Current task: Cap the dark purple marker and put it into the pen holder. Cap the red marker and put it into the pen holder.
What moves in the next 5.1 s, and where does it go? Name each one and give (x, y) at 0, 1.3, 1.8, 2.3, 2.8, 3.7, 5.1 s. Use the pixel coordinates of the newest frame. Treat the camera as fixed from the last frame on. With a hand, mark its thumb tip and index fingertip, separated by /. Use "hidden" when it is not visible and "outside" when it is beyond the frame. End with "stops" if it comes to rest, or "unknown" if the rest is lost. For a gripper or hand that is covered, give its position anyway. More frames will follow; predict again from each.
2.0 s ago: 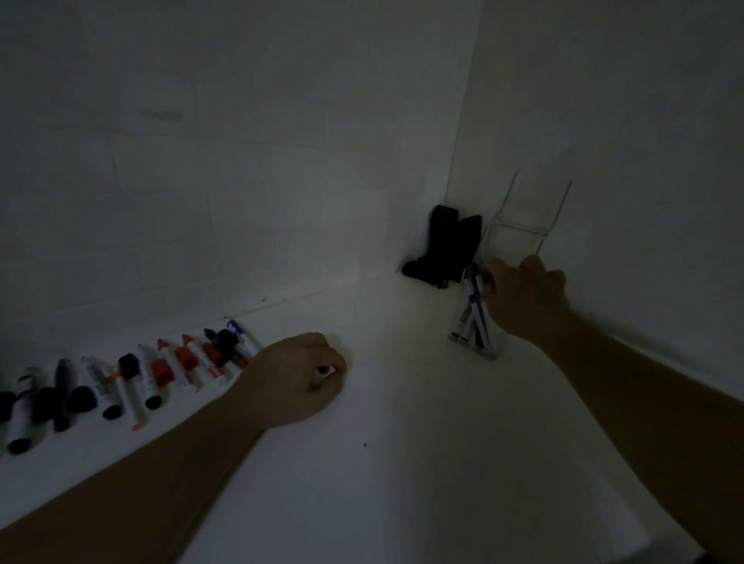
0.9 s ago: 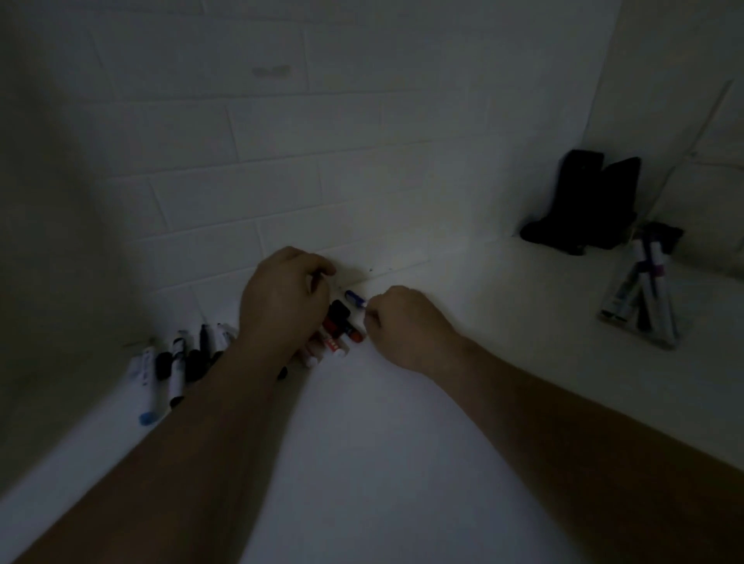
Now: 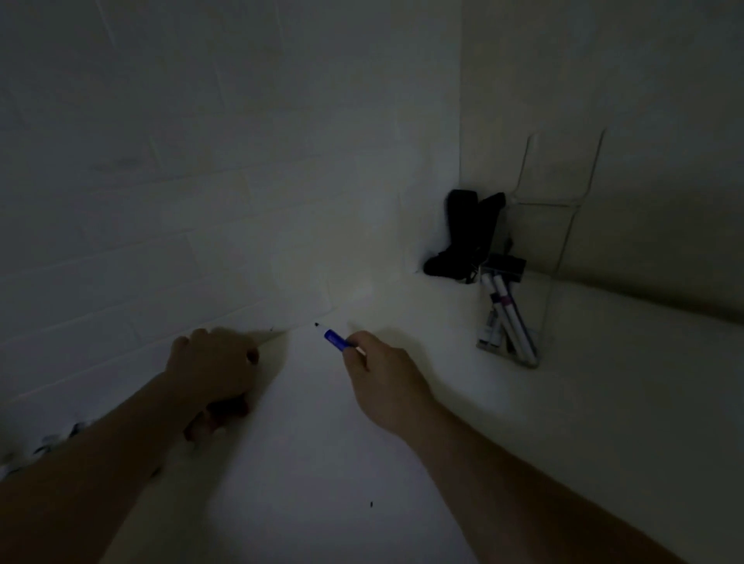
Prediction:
white marker with dark purple bands: (346, 347) (332, 363) (333, 369) (332, 375) (351, 333) (494, 315) (448, 330)
dark purple marker cap: (251, 356) (289, 367) (299, 370) (297, 374) (333, 311) (489, 272) hidden
left hand: (249, 362)/(258, 356) (300, 374)/(303, 354) (309, 372)/(314, 355) (309, 377)/(315, 368) (324, 369)/(316, 351) (370, 436)/(379, 430) (148, 387)/(191, 359)
right hand: (348, 346)/(345, 346) (331, 367)/(348, 357) (332, 369)/(344, 362) (327, 374)/(336, 368) (354, 329)/(349, 321) (501, 279)/(503, 250) (241, 404)/(236, 390)

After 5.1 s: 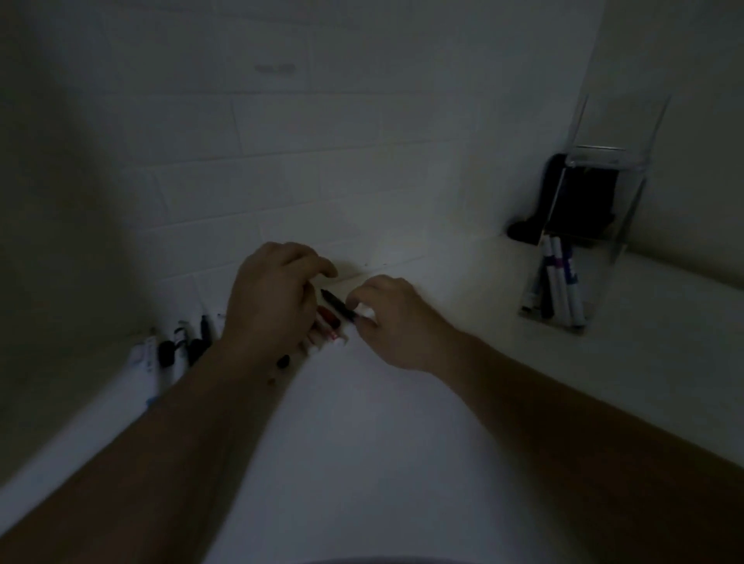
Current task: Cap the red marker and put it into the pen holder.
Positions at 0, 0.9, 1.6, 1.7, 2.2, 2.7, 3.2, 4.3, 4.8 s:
black-bodied red marker: (344, 309) (438, 281) (434, 287) (432, 289) (424, 300) (426, 302) (428, 292) (577, 296) (577, 296)
dark red marker cap: (329, 319) (343, 312) (371, 293) (369, 289) (388, 298) (396, 300) (404, 289) (574, 256) (574, 256)
left hand: (293, 287)/(326, 271) (349, 297)/(349, 286) (365, 299)/(368, 286) (365, 294)/(366, 279) (383, 303)/(389, 289) (381, 298)/(396, 295) (409, 297)/(402, 260) (445, 349)/(467, 350) (293, 267)/(326, 243)
right hand: (361, 321)/(353, 308) (431, 282)/(429, 293) (419, 287)/(420, 285) (418, 290)/(418, 289) (410, 300)/(412, 305) (409, 303)/(408, 301) (422, 285)/(410, 279) (602, 250)/(586, 206) (395, 331)/(375, 307)

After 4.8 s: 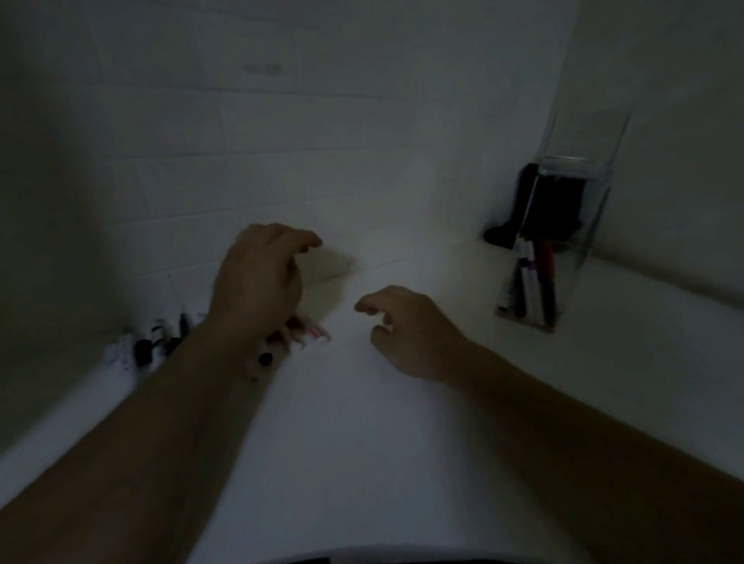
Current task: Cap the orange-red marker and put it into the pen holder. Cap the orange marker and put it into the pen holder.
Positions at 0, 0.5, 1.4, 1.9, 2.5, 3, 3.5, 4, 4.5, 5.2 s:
white marker with orange-red tip: (315, 330) (348, 308) (401, 274) (389, 291) (389, 296) (387, 303) (389, 299) (461, 223) (585, 200) (431, 316)
orange-red marker cap: (295, 323) (295, 323) (327, 270) (343, 280) (364, 286) (358, 292) (362, 293) (441, 198) (592, 150) (413, 314)
left hand: (278, 264)/(311, 242) (245, 264)/(275, 239) (332, 273)/(330, 273) (338, 288)/(346, 276) (352, 282)/(355, 280) (353, 296)/(356, 288) (361, 300)/(365, 291) (390, 313)/(401, 277) (433, 354)/(441, 357) (398, 307)/(402, 305)
right hand: (379, 330)/(360, 306) (345, 306)/(357, 303) (396, 270)/(386, 270) (375, 290)/(374, 288) (371, 290)/(364, 290) (370, 297)/(363, 288) (374, 300)/(363, 286) (452, 213)/(443, 209) (581, 178)/(586, 157) (415, 325)/(413, 301)

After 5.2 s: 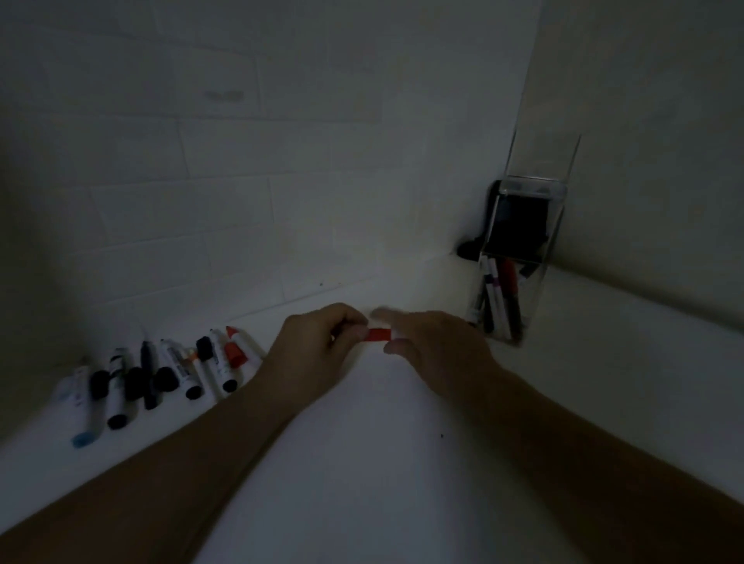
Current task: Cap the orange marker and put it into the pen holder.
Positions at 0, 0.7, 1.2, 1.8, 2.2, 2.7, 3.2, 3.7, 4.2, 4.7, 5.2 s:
white marker with orange-red tip: (396, 336) (398, 339) (520, 213) (524, 281) (520, 310) (518, 304) stops
orange-red marker cap: (378, 335) (375, 338) (518, 173) (521, 237) (512, 267) stops
white marker with orange tip: (245, 348) (245, 348) (245, 348) (245, 348) (245, 348) (245, 348) (312, 322) (363, 301) (352, 319) (354, 319) (358, 316)
orange marker cap: (234, 355) (234, 355) (234, 355) (234, 355) (234, 355) (234, 355) (234, 355) (257, 345) (293, 308) (324, 321) (330, 313)
left hand: (363, 329)/(367, 326) (360, 346)/(372, 339) (399, 378)/(400, 360) (393, 379)/(395, 380) (393, 379)/(391, 384) (192, 274)/(211, 263) (208, 298)/(226, 296) (262, 347)/(265, 343) (286, 318)/(294, 304) (321, 323)/(322, 324) (327, 310)/(324, 313)
right hand: (382, 345)/(380, 321) (383, 338)/(388, 340) (515, 196)/(519, 179) (530, 248)/(525, 217) (519, 271)/(522, 241) (289, 361)/(270, 353) (324, 330)/(329, 326) (371, 310)/(368, 292) (339, 313)/(347, 317) (346, 317)/(347, 314) (342, 314)/(338, 305)

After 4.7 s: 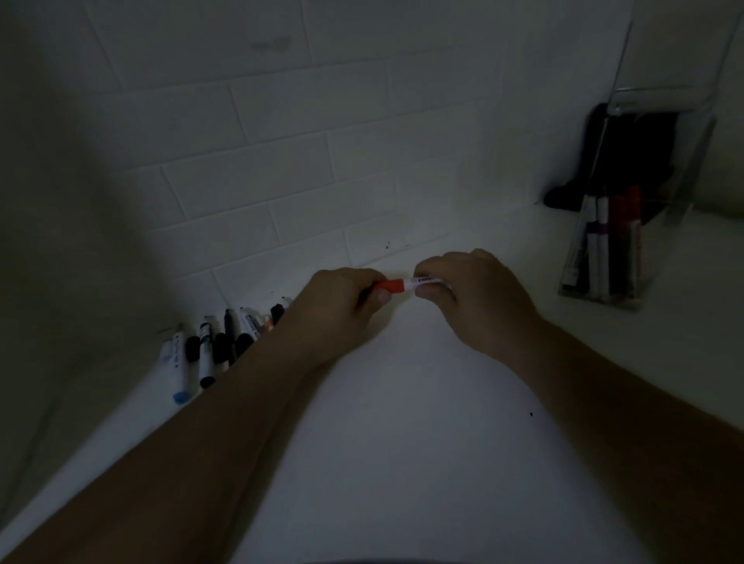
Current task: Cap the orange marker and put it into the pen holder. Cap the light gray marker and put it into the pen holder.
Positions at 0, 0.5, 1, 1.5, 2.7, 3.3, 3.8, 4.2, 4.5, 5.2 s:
white marker with orange tip: (423, 283) (428, 279) (563, 164) (649, 203) (653, 242) stops
orange marker cap: (391, 286) (396, 277) (544, 114) (640, 157) (666, 197) stops
light gray marker with black end: (292, 332) (292, 332) (292, 332) (292, 332) (294, 317) (447, 274) (461, 268) (456, 285) (452, 288) (452, 303)
black marker cap: (278, 313) (278, 313) (278, 313) (278, 313) (278, 313) (287, 311) (379, 266) (397, 279) (406, 288) (414, 303)
left hand: (388, 289)/(388, 290) (393, 275)/(390, 278) (461, 333)/(463, 306) (466, 351)/(473, 329) (243, 293)/(268, 269) (291, 318)/(308, 295) (382, 282)/(388, 266) (399, 291)/(404, 275) (411, 298)/(416, 282) (411, 305)/(418, 305)
right hand: (414, 281)/(415, 278) (410, 277)/(405, 268) (540, 147)/(545, 133) (638, 180)/(646, 124) (297, 323)/(311, 321) (452, 285)/(465, 288) (463, 275)/(449, 266) (438, 277)/(445, 286) (434, 285)/(442, 292) (430, 299)/(435, 301)

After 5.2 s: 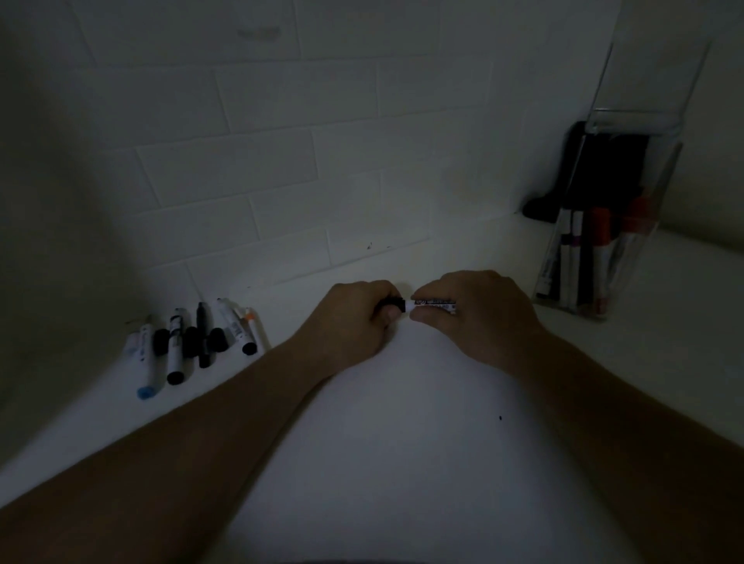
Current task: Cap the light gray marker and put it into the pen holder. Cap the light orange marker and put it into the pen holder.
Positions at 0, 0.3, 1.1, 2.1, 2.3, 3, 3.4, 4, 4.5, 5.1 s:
light gray marker with black end: (430, 306) (429, 307) (630, 181) (599, 284) stops
black marker cap: (393, 305) (391, 305) (625, 130) hidden hidden hidden hidden hidden hidden hidden
thin white and light orange marker: (256, 331) (256, 331) (256, 331) (256, 331) (252, 338) (384, 285) (385, 281) (396, 285) (381, 295) (372, 303)
small white marker cap: hidden hidden hidden hidden hidden hidden hidden (325, 285) (330, 292) (342, 302)
left hand: (390, 306)/(397, 306) (400, 308)/(399, 311) (464, 367)/(479, 343) (246, 264)/(262, 251) (205, 278)/(225, 265) (236, 308)/(253, 300) (270, 311)/(271, 305) (325, 295)/(334, 280) (334, 301)/(342, 288) (352, 304)/(351, 303)
right hand: (409, 301)/(413, 304) (410, 302)/(409, 308) (618, 170)/(627, 128) (341, 316)/(328, 286) (247, 362)/(240, 352) (386, 283)/(379, 272) (385, 280)/(377, 279) (375, 275)/(388, 288) (361, 293)/(374, 301) (361, 301)/(368, 305)

